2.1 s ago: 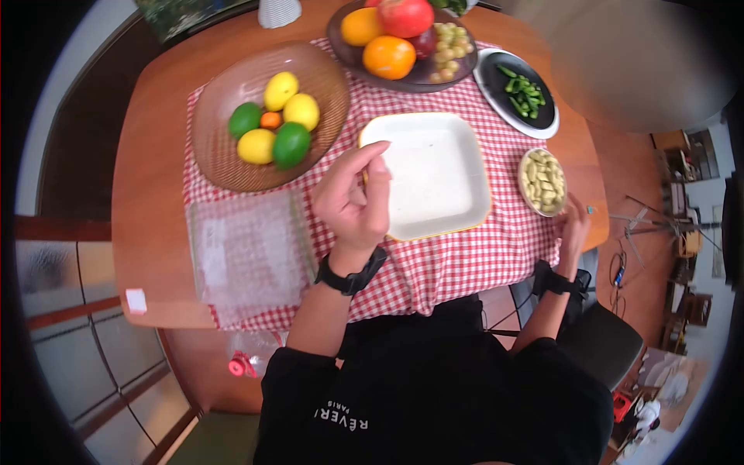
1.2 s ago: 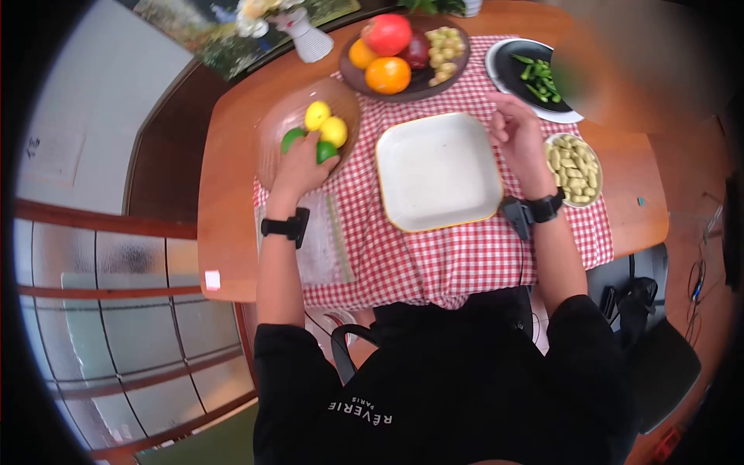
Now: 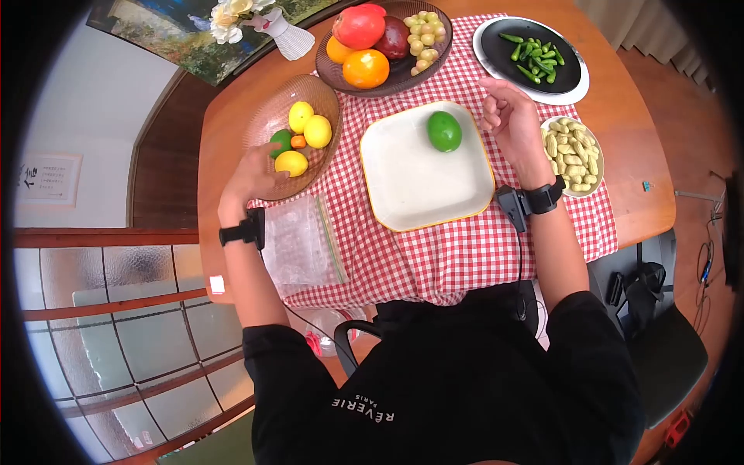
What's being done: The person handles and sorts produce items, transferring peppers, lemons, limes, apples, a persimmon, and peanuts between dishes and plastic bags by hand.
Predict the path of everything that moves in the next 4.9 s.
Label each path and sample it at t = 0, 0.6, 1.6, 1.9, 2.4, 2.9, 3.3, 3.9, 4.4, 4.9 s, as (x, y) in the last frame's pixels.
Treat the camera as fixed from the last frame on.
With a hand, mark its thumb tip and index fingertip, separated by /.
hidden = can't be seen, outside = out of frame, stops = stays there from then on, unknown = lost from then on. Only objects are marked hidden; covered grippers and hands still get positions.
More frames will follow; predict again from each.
yellow lemon: (291, 164) (342, 143) (403, 138) stops
yellow lemon: (317, 131) hidden (317, 127) (308, 132) (424, 180) (417, 177) (410, 172) (415, 173) (423, 173) (421, 172)
left hand: (284, 174)/(278, 146) (350, 158)/(333, 125) (320, 140)/(315, 113) (308, 143)/(307, 117) (416, 198)/(418, 166) (413, 195)/(409, 161) (383, 165)/(382, 153) (412, 195)/(414, 160) stops
right hand: (495, 89)/(478, 81) (493, 89)/(477, 82) (494, 94)/(477, 84) (495, 91)/(476, 81) (446, 148)/(438, 136) (435, 187)/(422, 160) (438, 174)/(428, 155) (433, 175)/(423, 156) (428, 181)/(430, 159) (437, 186)/(413, 152)

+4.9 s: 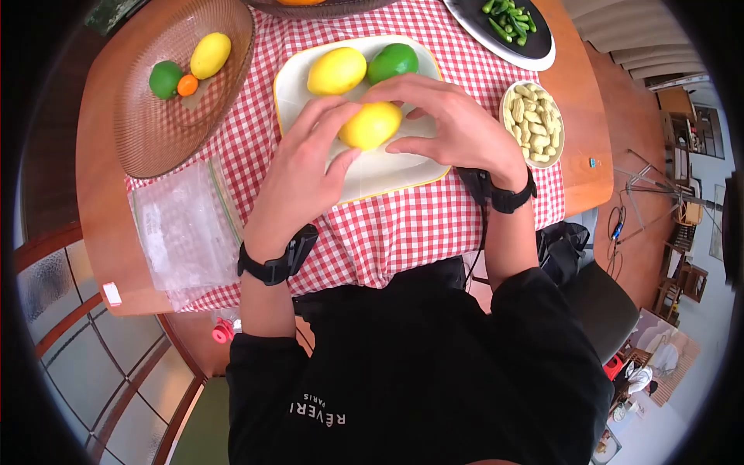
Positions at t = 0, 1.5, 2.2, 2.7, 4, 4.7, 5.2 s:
yellow lemon: (371, 124) (372, 128) (359, 135) (366, 137) (367, 125) (373, 139) (373, 124)
left hand: (354, 151)/(356, 109) (355, 155)/(360, 112) (356, 159)/(357, 105) (362, 164)/(361, 109) (352, 150)/(356, 110) (365, 160)/(361, 126) (342, 148)/(342, 128)
right hand: (391, 144)/(366, 94) (382, 119)/(385, 105) (392, 133)/(383, 126) (381, 143)/(377, 117) (380, 140)/(363, 100) (382, 150)/(370, 113) (394, 140)/(386, 104)

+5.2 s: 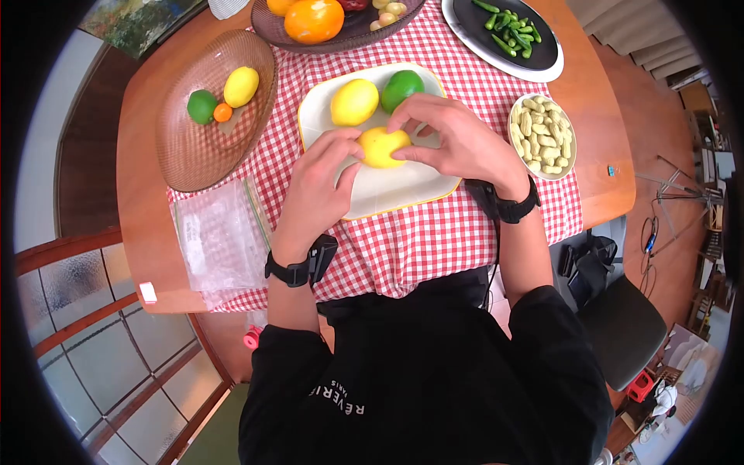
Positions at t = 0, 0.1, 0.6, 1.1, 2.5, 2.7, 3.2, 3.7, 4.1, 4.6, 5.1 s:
left hand: (358, 169)/(356, 151) (360, 169)/(359, 150) (369, 173)/(361, 150) (376, 178)/(368, 163) (374, 181)/(378, 138) (385, 182)/(378, 141) (375, 178)/(375, 143) (373, 174)/(363, 140) (372, 180)/(380, 134) (375, 173)/(370, 132) (372, 180)/(369, 147)
right hand: (401, 161)/(392, 129) (400, 163)/(393, 129) (400, 158)/(387, 136) (385, 164)/(372, 145) (398, 156)/(388, 124) (395, 174)/(379, 140) (398, 167)/(384, 133) (401, 148)/(387, 124) (397, 158)/(386, 131) (403, 156)/(381, 126) (400, 175)/(380, 141)

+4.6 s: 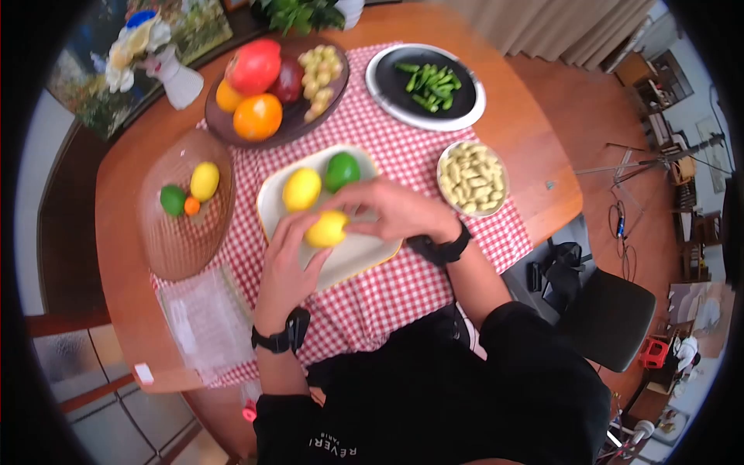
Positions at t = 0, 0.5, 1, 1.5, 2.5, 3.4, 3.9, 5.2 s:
left hand: (328, 250)/(317, 217) (327, 255)/(318, 229) (325, 253)/(317, 233) (325, 248)/(316, 221) (330, 257)/(327, 220) (330, 255)/(318, 206) (315, 243)/(307, 220) (328, 254)/(319, 219)
right hand: (346, 232)/(323, 211) (348, 248)/(327, 221) (337, 224)/(331, 204) (343, 232)/(326, 212) (343, 254)/(320, 220) (340, 242)/(323, 207) (346, 227)/(331, 210) (344, 236)/(331, 215)

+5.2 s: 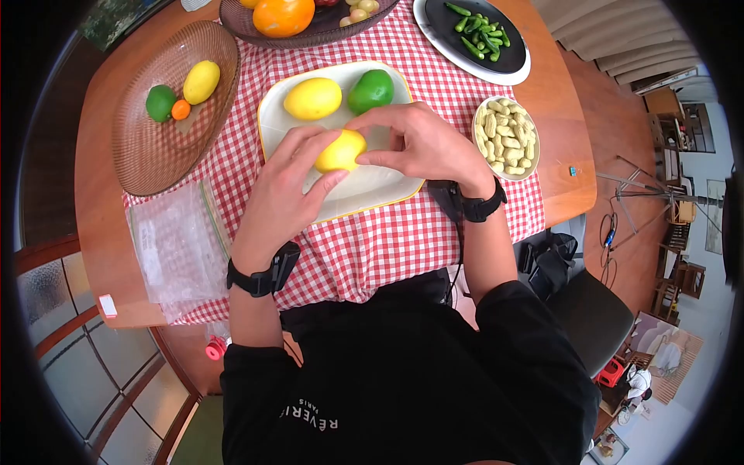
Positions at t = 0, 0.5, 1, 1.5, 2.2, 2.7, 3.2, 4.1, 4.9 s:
left hand: (336, 180)/(335, 136) (329, 177)/(340, 129) (329, 175)/(328, 132) (344, 179)/(345, 134) (335, 179)/(346, 151) (330, 177)/(322, 132) (334, 176)/(329, 131) (339, 178)/(331, 134) (333, 174)/(333, 139)
right hand: (362, 161)/(351, 134) (357, 146)/(346, 119) (361, 151)/(352, 126) (361, 141)/(354, 120) (358, 175)/(339, 121) (357, 163)/(349, 120) (359, 164)/(354, 140) (358, 163)/(347, 134) (355, 171)/(340, 119)

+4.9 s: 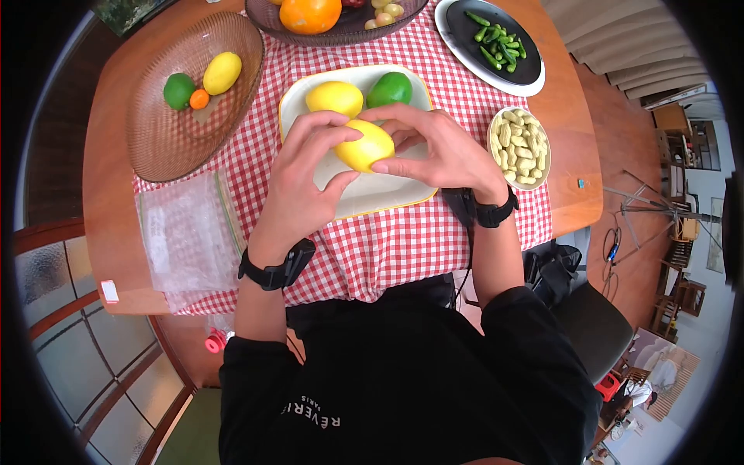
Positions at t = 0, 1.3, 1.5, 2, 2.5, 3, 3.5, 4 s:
yellow lemon: (334, 99) (334, 99) (334, 99) (334, 99) (334, 99) (334, 99) (334, 99) (337, 122)
yellow lemon: (365, 145) (348, 155) (338, 156) (333, 144) (351, 110) (319, 149) (232, 189) (232, 189)
clear plastic zip bag: (189, 231) (189, 231) (189, 231) (186, 229) (207, 232) (224, 212) (210, 226) (214, 231)
left hand: (354, 172)/(357, 138) (312, 159)/(310, 150) (273, 210)/(267, 200) (222, 261)/(208, 245) (234, 265)/(194, 248) (275, 251)/(223, 228) (247, 269)/(197, 249) (264, 269)/(225, 245)
right hand: (376, 170)/(363, 119) (370, 186)/(352, 145) (360, 192)/(340, 148) (368, 181)/(352, 141) (376, 160)/(372, 114) (328, 211)/(316, 156) (320, 176)/(303, 142) (348, 143)/(324, 111)

